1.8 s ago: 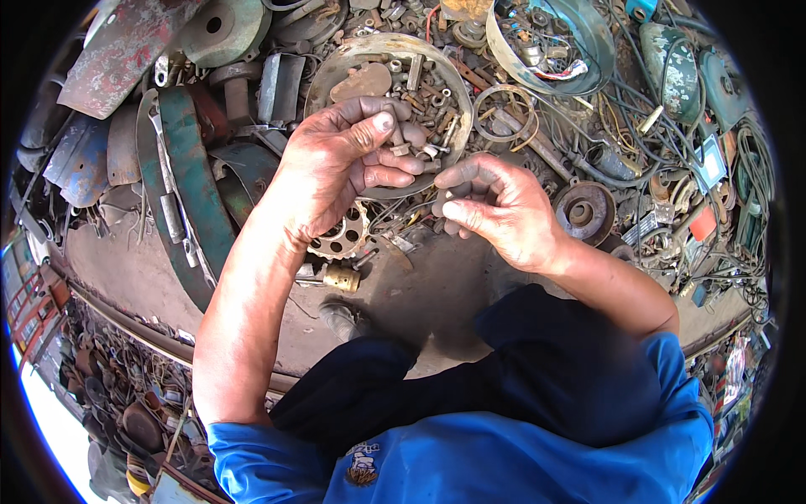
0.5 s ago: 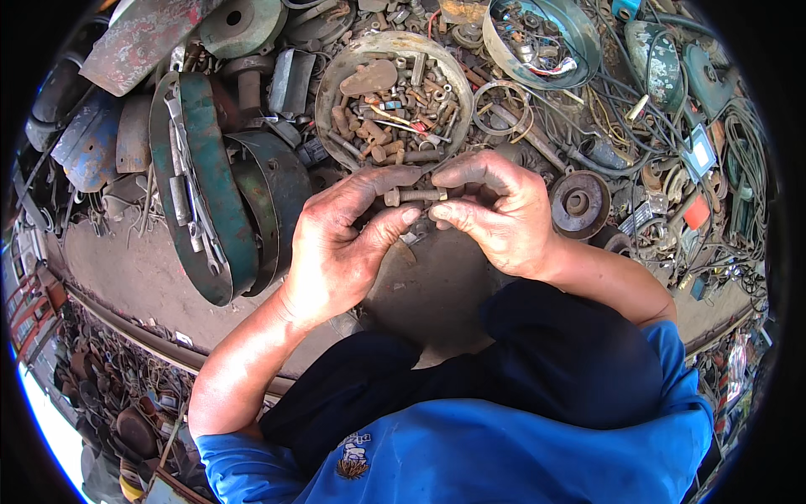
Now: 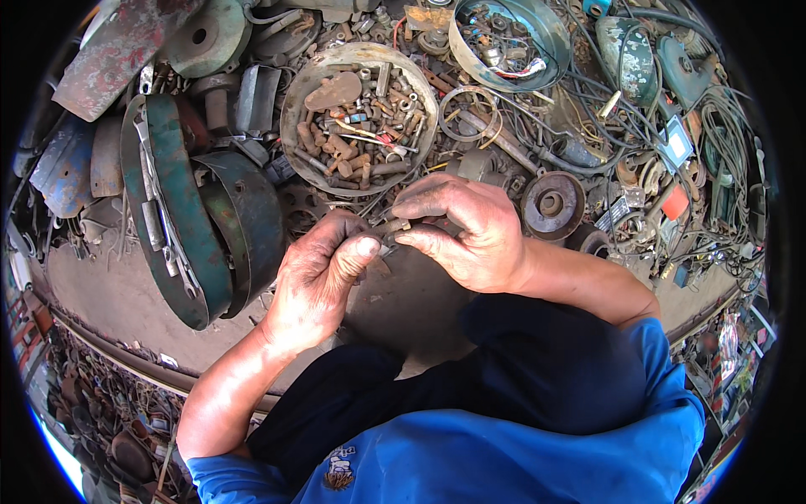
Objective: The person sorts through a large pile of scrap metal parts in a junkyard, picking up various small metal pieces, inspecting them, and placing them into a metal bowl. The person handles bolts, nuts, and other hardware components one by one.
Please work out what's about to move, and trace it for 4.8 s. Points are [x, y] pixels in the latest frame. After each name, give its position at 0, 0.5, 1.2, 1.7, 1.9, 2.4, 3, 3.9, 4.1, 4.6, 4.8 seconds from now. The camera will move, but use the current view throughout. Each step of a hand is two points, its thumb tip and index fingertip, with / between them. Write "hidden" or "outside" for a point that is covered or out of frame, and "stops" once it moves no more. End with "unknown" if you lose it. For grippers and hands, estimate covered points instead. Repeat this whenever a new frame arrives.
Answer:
dark hex bolt: [387, 229] [371, 248] [377, 254] [388, 253] [381, 268] [372, 247] [383, 254] hidden hidden hidden hidden
small hex nut: [404, 226] [392, 246] [395, 250] [402, 249] hidden hidden hidden hidden hidden hidden hidden
flat rusty oval plate: [332, 92] [332, 92] [332, 92] [332, 92] [332, 92] [332, 92] [332, 92] [332, 92] [338, 90] [377, 124] [409, 148]
left hand: [377, 241]/[370, 254] [375, 263]/[356, 235] [387, 269]/[361, 251] [380, 268]/[373, 276] [391, 286]/[369, 260] [361, 245]/[367, 276] [379, 266]/[365, 275] [358, 149]/[369, 128] [343, 143]/[344, 118] [380, 145]/[362, 104] [396, 120]/[381, 102]
right hand: [404, 243]/[404, 218] [391, 251]/[391, 239] [391, 248]/[393, 239] [399, 267]/[405, 248] [394, 268]/[404, 260] [396, 266]/[381, 245] [403, 267]/[392, 244] [431, 244]/[437, 232] [431, 243]/[434, 227] [432, 249]/[439, 233] [429, 250]/[432, 234]

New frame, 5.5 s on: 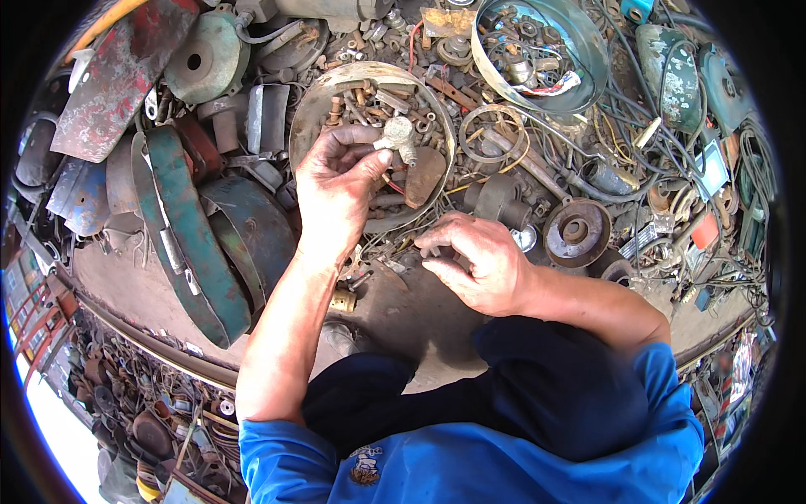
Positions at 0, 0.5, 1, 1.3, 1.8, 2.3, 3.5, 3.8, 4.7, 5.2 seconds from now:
small hex nut: [435, 251] [429, 260] hidden hidden hidden hidden [398, 261] [390, 294] [402, 303] [393, 298]
rusty hex bolt: hidden hidden hidden hidden hidden hidden [370, 261] [370, 292] [384, 304] [369, 306]
pale metal valve fitting: [397, 137] [415, 140] [433, 123] [433, 123] [433, 123] [433, 123] hidden hidden hidden hidden
left hand: [388, 154]/[377, 132] [396, 168]/[398, 155] [389, 152]/[375, 131] [402, 189]/[402, 176] [402, 179]/[402, 171] [358, 124]/[368, 115] [365, 281]/[359, 259] [341, 281]/[355, 303] [373, 317]/[361, 309] [375, 326]/[360, 304]
right hand: [429, 268]/[425, 250] [431, 273]/[428, 257] [429, 277]/[424, 262] [427, 277]/[420, 261] [426, 283]/[418, 270] [428, 283]/[422, 265] [387, 278]/[391, 251] [383, 305]/[385, 289] [395, 319]/[392, 295] [384, 323]/[392, 288]

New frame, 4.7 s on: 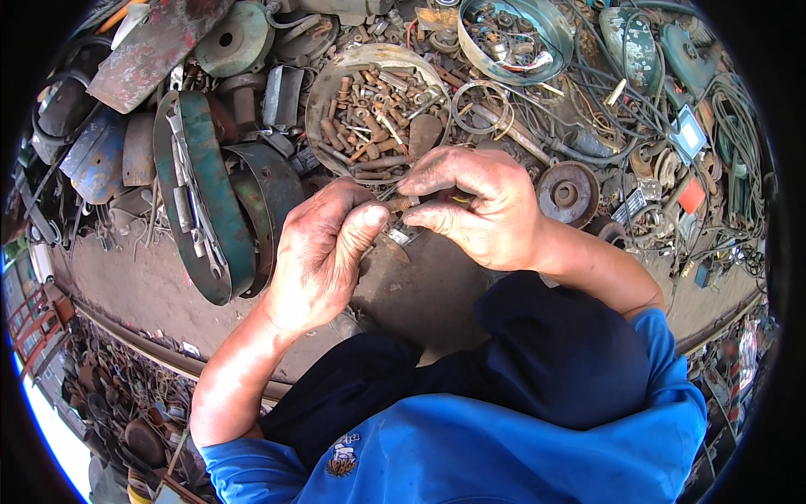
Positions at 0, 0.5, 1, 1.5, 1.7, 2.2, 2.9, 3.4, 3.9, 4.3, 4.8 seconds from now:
small hex nut: [413, 200] [404, 201] hidden hidden hidden hidden hidden hidden hidden hidden [430, 189]
rusty hex bolt: [397, 204] [382, 210] [369, 214] [379, 215] [371, 219] [369, 220] hidden hidden [392, 203] [403, 198] [416, 192]
left hand: [388, 211]/[374, 222] [388, 229]/[373, 211] [371, 225]/[359, 216] [366, 214]/[365, 231] [376, 231]/[363, 229] [377, 230]/[363, 225] [365, 217]/[369, 247] [366, 218]/[371, 247] [396, 216]/[379, 202] [398, 177]/[403, 217] [415, 212]/[407, 179]
right hand: [407, 219]/[404, 190] [396, 224]/[403, 195] [380, 208]/[379, 197] [393, 232]/[386, 201] [391, 234]/[384, 203] [386, 226]/[387, 206] [398, 237]/[389, 221] [403, 238]/[394, 224] [409, 209]/[410, 187] [434, 202]/[430, 182] [434, 196]/[437, 184]

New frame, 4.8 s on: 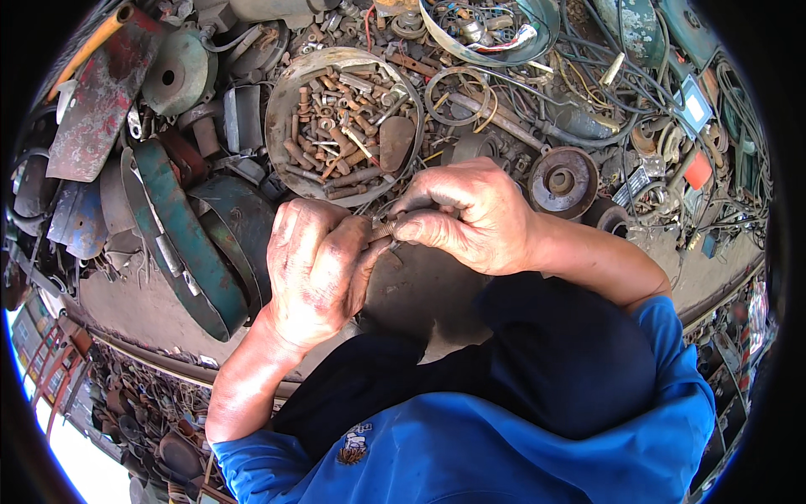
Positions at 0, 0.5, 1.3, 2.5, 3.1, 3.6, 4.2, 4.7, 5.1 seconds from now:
round metal bowl of bolts: [345, 129] [345, 129] [345, 129] [345, 129] [345, 129] [345, 129] [350, 144] [382, 135] [381, 137]
rusty hex bolt: [382, 232] [387, 248] [384, 253] [389, 262] [393, 236] hidden hidden hidden hidden
left hand: [385, 247]/[367, 223] [396, 274]/[377, 248] [386, 272]/[370, 253] [394, 274]/[376, 257] [390, 248]/[383, 249] [392, 225]/[389, 234] [300, 78]/[289, 77] [313, 61]/[315, 59] [314, 51]/[307, 56]
right hand: [399, 237]/[405, 216] [394, 251]/[416, 240] [378, 239]/[397, 258] [388, 262]/[407, 269] [393, 252]/[409, 226] [391, 220]/[404, 208] [440, 105]/[435, 99] [469, 123]/[467, 109] [449, 158]/[446, 138]

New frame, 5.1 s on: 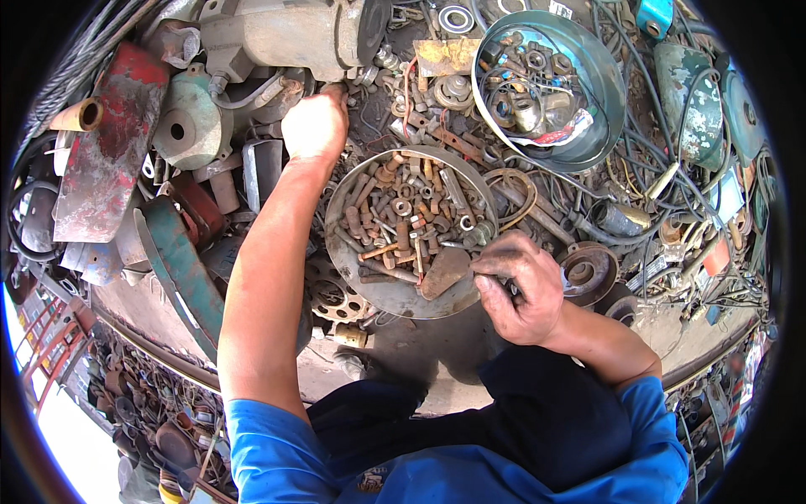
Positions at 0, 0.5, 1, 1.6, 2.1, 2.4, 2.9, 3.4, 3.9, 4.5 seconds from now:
small hex nut: hidden hidden [485, 264] hidden hidden hidden [379, 363] [433, 344] [418, 346] [418, 340]
rusty hex bolt: hidden hidden [469, 265] [412, 329] [365, 376] [340, 399] [363, 364] [418, 347] [404, 350] [402, 342]
left hand: [344, 97]/[336, 100] [347, 90]/[329, 97] [333, 105]/[330, 117] [338, 386]/[367, 406] [326, 432]/[335, 421] [352, 402]/[329, 399] [313, 321]/[338, 337] [291, 173]/[293, 168] [291, 174]/[293, 176] [262, 209]/[271, 213]
right hand: [477, 279]/[478, 266] [471, 278]/[471, 267] [471, 277]/[470, 256] [373, 402]/[354, 398] [328, 426]/[336, 416] [328, 402]/[352, 396] [365, 375]/[371, 351] [415, 361]/[420, 340] [407, 364]/[411, 343] [405, 348]/[401, 336]

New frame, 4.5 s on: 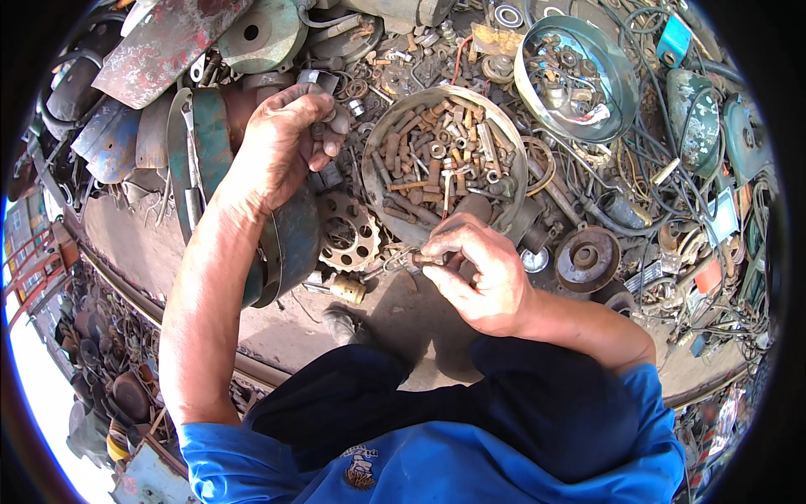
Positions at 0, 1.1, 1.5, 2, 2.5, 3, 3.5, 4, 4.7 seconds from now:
small hex nut: [445, 260] hidden hidden hidden [292, 332] [290, 322] [289, 313] [309, 325] [345, 314]
rusty hex bolt: [428, 260] hidden hidden hidden [269, 283] [272, 293] [276, 303] [293, 307] [325, 318]
left hand: [325, 99]/[330, 107] [147, 287]/[183, 243] [177, 270]/[214, 227] [200, 270]/[242, 237] [218, 262]/[260, 241] [251, 291]/[276, 269] [240, 295]/[288, 287] [257, 288]/[283, 286] [334, 327]/[310, 318]
right hand: [429, 270]/[430, 250] [305, 273]/[316, 243] [309, 277]/[320, 243] [312, 292]/[322, 258] [296, 332]/[301, 308] [310, 311]/[338, 299] [296, 309]/[313, 301] [343, 323]/[348, 313] [349, 327]/[330, 303]

